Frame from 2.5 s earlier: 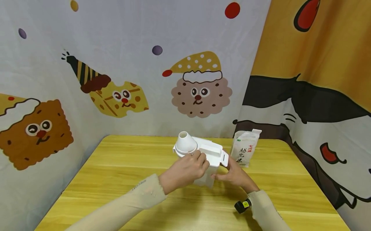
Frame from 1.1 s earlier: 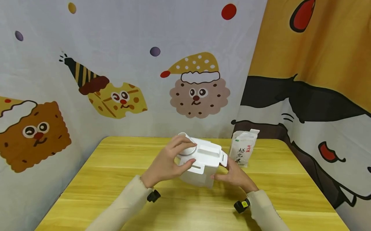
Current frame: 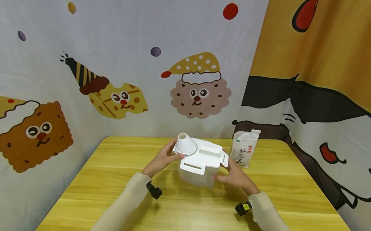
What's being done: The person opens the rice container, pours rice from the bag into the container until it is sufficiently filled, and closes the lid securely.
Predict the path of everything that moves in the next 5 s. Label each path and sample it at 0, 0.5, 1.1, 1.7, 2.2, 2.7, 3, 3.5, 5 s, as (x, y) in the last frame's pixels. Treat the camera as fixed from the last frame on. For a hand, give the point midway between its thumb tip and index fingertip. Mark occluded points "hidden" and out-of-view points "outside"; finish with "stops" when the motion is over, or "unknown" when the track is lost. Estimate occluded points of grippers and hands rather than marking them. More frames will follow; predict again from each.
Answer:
left hand: (185, 147) (186, 151) (184, 153) (183, 153) (185, 157) (187, 161) (188, 161) (185, 155) (188, 160)

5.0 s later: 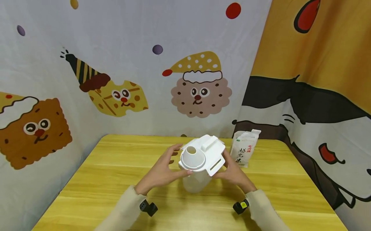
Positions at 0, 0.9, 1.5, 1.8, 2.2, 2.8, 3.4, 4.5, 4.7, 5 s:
left hand: (188, 158) (191, 167) (192, 164) (191, 162) (190, 161) (189, 163) (193, 166) (182, 160) (181, 163) (186, 166)

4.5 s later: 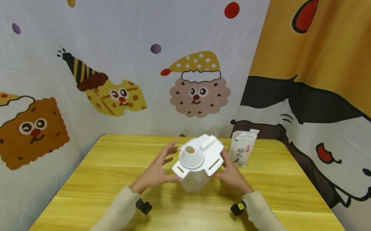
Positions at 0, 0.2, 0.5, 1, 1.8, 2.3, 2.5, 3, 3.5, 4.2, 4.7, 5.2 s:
white container lid with spout: (201, 153) (201, 153) (201, 153) (201, 153) (201, 153) (201, 153) (201, 154) (200, 153) (201, 153) (200, 151) (207, 148) (224, 149)
clear plastic rice container: (196, 180) (196, 180) (197, 179) (196, 180) (196, 179) (196, 179) (196, 179) (197, 179) (197, 179) (196, 178) (196, 175) (198, 169)
left hand: (180, 160) (180, 163) (185, 166) (190, 169) stops
right hand: (211, 160) (211, 160) (211, 160) (213, 160) (225, 156) (216, 144) (211, 142) (206, 147) (205, 147) (206, 145) (215, 142) (234, 148)

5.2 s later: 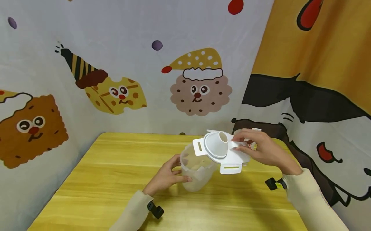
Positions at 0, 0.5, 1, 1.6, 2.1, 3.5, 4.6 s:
white container lid with spout: (226, 148) (245, 159) (251, 175) (253, 184) (251, 184) (252, 188) (252, 188)
right hand: (236, 147) (256, 159) (263, 174) (260, 183) (259, 181) (248, 144) (241, 149)

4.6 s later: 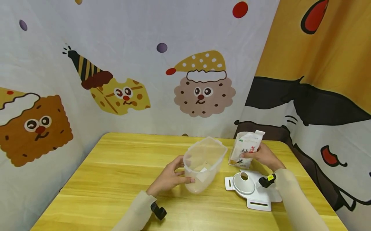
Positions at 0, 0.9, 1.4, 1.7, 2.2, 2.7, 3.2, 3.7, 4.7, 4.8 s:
white rice bag: (245, 150) (248, 151) (252, 148) (257, 146) (258, 146) (261, 144) (262, 143) (258, 147) (250, 155) (250, 155)
left hand: (193, 169) (194, 169) (193, 168) (190, 162) (196, 150) (216, 145) (233, 144) (244, 154) (247, 160) (247, 160)
right hand: (244, 151) (247, 150) (251, 148) (255, 147) (256, 149) (259, 147) (262, 146) (258, 149) (250, 156) (249, 156)

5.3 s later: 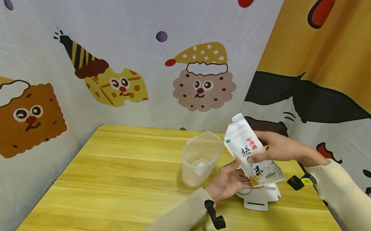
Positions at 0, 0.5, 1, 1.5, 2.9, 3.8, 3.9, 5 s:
right hand: (249, 151) (252, 152) (259, 153) (259, 152) (253, 147) stops

